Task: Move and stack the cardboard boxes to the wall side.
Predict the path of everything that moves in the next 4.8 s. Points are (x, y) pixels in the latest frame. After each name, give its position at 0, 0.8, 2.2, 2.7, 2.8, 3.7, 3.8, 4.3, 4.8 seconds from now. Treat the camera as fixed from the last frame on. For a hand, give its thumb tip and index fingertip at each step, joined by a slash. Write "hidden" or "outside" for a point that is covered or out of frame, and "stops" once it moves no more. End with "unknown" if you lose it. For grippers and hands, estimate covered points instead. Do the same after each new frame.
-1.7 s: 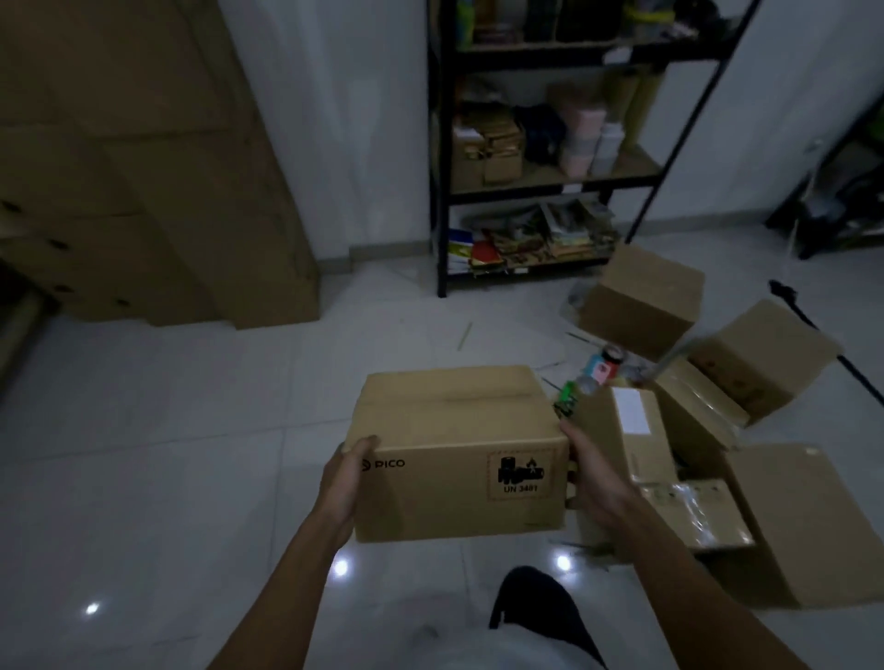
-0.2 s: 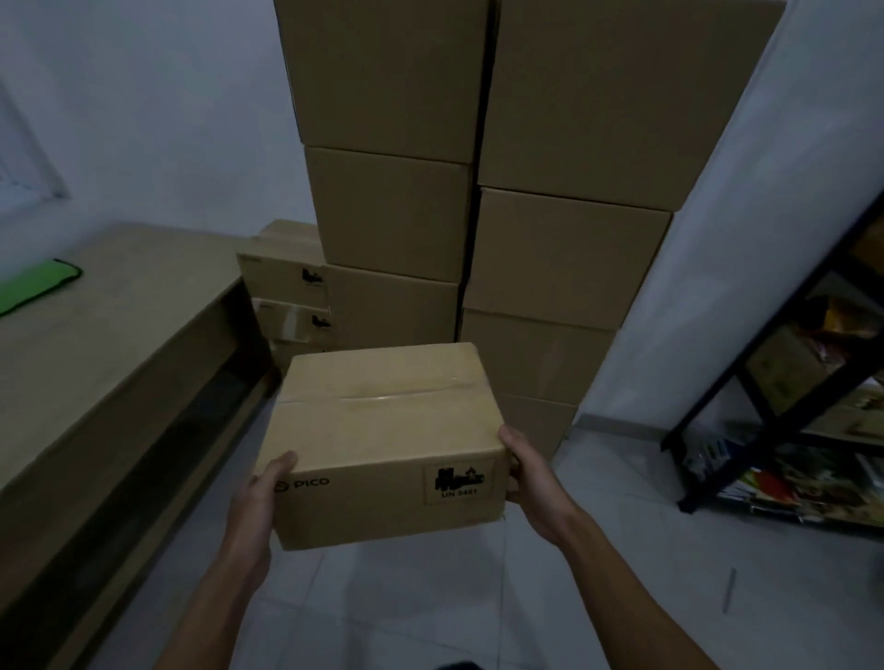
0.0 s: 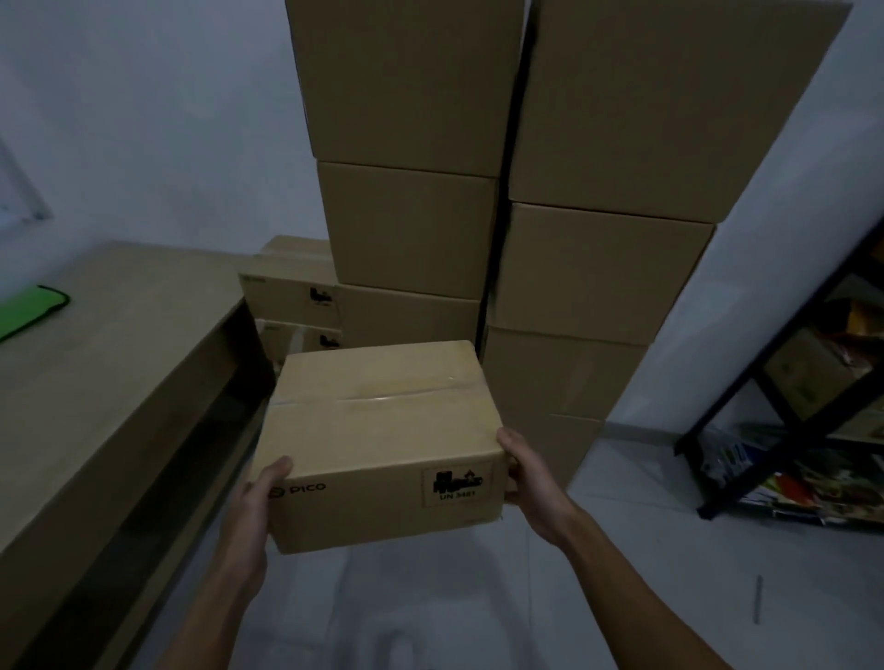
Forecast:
PICO cardboard box with UN 3481 mark: (383, 445) (268, 334) (319, 262) (321, 255) (321, 255) (321, 255) hidden hidden hidden
left hand: (285, 459)/(286, 457) (139, 311)/(151, 320) (230, 213)/(239, 212) (215, 198)/(212, 192) (223, 199)/(226, 193) (462, 377)/(467, 381) (490, 398)/(495, 402) (732, 498)/(726, 496) outside
right hand: (497, 428)/(482, 424) (272, 270)/(295, 281) (319, 229)/(332, 222) (302, 235)/(310, 228) (310, 247)/(318, 241) (551, 469)/(572, 476) (592, 500)/(612, 508) (858, 630)/outside outside

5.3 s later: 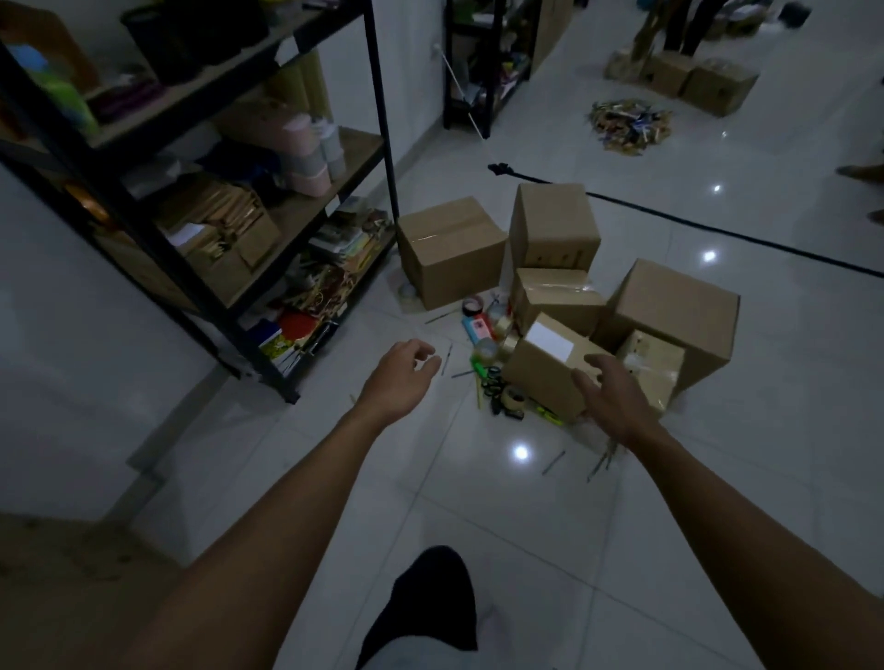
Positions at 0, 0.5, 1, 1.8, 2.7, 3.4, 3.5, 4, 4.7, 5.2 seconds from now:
PICO cardboard box with white label: (552, 366) (552, 366) (564, 366) (562, 377) (602, 306) (469, 471) (424, 526) outside hidden hidden
left hand: (437, 356)/(434, 355) (530, 274)/(529, 279) (545, 310)/(542, 312) (533, 306)/(518, 330) (572, 285)/(568, 300) outside/(414, 669) outside unknown
right hand: (575, 372)/(587, 359) (631, 317)/(636, 319) (608, 337)/(610, 342) (617, 329)/(609, 340) (715, 239)/(692, 247) (605, 356)/(592, 369) (562, 386)/(543, 403) outside unknown

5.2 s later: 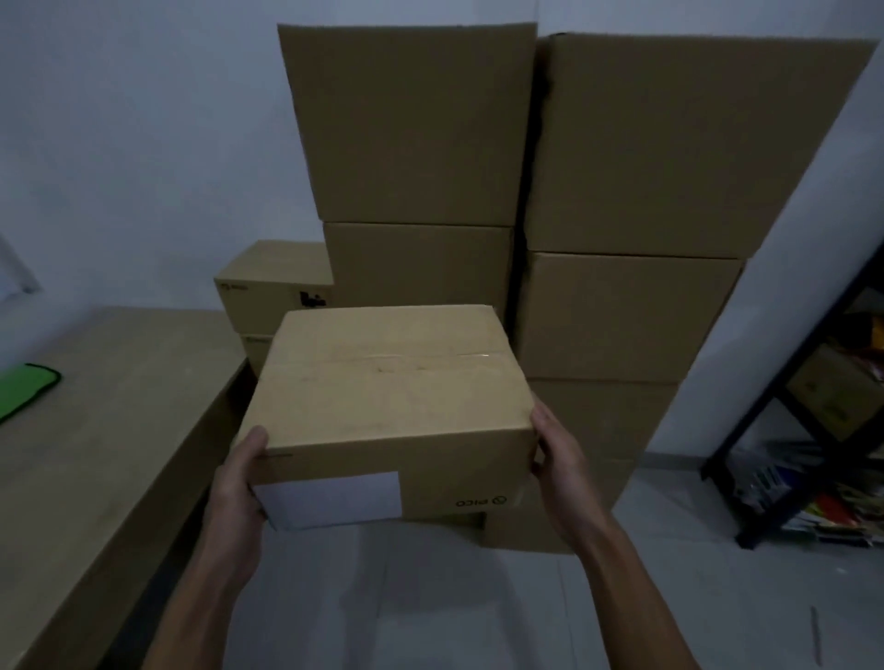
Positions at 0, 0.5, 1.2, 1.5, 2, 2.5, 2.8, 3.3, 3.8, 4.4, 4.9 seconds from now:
PICO cardboard box with white label: (389, 414) (206, 319) (179, 221) (232, 231) (249, 219) (257, 217) (247, 214) (248, 221) hidden hidden hidden
left hand: (261, 428)/(287, 424) (108, 338)/(123, 342) (115, 230)/(128, 227) (163, 215)/(189, 237) (197, 211)/(215, 225) (204, 206)/(225, 220) (197, 204)/(203, 214) (290, 324)/(293, 325) (486, 494)/(478, 500) outside outside
right hand: (528, 406)/(513, 384) (318, 311)/(328, 298) (251, 215)/(272, 215) (291, 236)/(309, 228) (277, 243)/(284, 210) (289, 254)/(285, 204) (285, 256)/(291, 216) (351, 369)/(370, 354) (556, 647)/(585, 651) outside outside

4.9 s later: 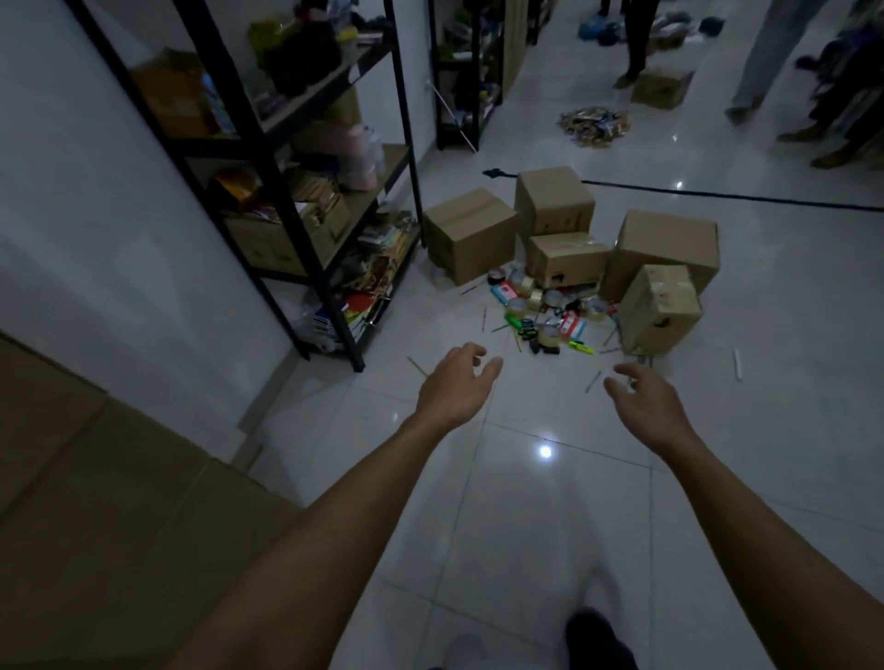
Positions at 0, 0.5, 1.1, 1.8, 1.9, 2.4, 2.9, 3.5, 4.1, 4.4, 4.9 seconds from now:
PICO cardboard box with torn pale patch: (658, 311) (658, 311) (658, 311) (658, 311) (662, 310) (614, 316) (626, 353) (635, 303) (630, 267) (619, 277) (516, 380)
left hand: (499, 356)/(486, 352) (590, 271)/(574, 276) (642, 223)/(645, 225) (677, 271)/(664, 273) (682, 276)/(660, 275) (659, 290)/(619, 283) (631, 329)/(606, 323) (650, 268)/(632, 276) (707, 233)/(673, 247) (770, 238)/(690, 270) (705, 400)/(619, 425)
right hand: (607, 379)/(616, 370) (686, 274)/(685, 273) (726, 242)/(723, 243) (701, 284)/(695, 287) (699, 289)/(691, 289) (668, 309)/(664, 311) (654, 313)/(652, 313) (685, 247)/(675, 248) (716, 187)/(693, 187) (710, 169)/(678, 192) (580, 249)/(566, 264)

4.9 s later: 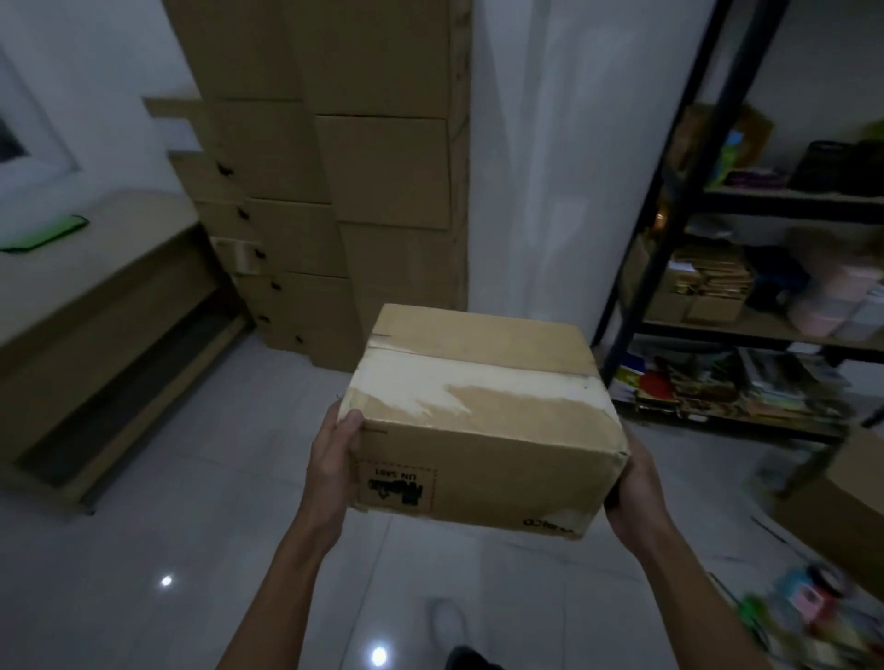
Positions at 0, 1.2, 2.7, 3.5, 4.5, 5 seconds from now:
PICO cardboard box with torn pale patch: (481, 419) (174, 204) (97, 44) (148, 49) (115, 45) hidden
left hand: (361, 411)/(373, 396) (69, 188)/(103, 197) (55, 26)/(84, 36) (122, 33)/(141, 40) (158, 92)/(161, 94) (263, 175)/(271, 177)
right hand: (607, 414)/(582, 404) (252, 204)/(252, 198) (141, 55)/(145, 41) (184, 85)/(174, 46) (196, 123)/(212, 113) (267, 213)/(289, 208)

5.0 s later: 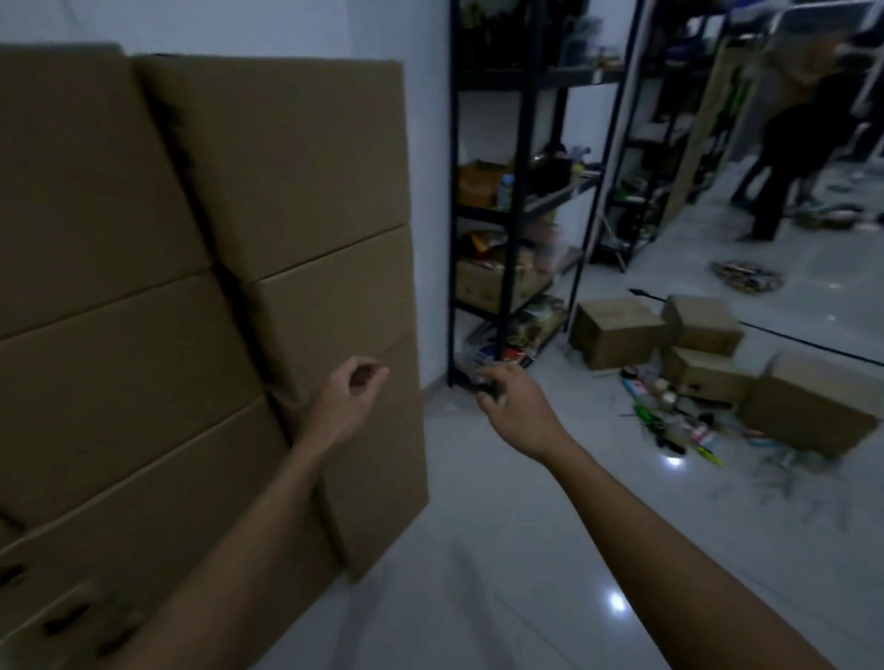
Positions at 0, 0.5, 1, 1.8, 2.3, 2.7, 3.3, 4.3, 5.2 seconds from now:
PICO cardboard box with shiny clear tape: (706, 376) (706, 376) (706, 376) (706, 376) (706, 376) (706, 376) (706, 375) (732, 326) (737, 280)
left hand: (385, 373)/(382, 372) (572, 350)/(562, 351) (653, 319)/(641, 321) (734, 291)/(725, 294) (728, 273)/(727, 274) (699, 326)/(699, 327) (696, 357)/(685, 359) (727, 311)/(715, 307) (783, 277)/(765, 267)
right hand: (480, 398)/(481, 376) (651, 377)/(654, 368) (733, 361)/(734, 357) (820, 313)/(818, 315) (805, 295)/(803, 297) (763, 348)/(761, 350) (743, 361)/(743, 359) (784, 310)/(782, 305) (805, 249)/(793, 238)

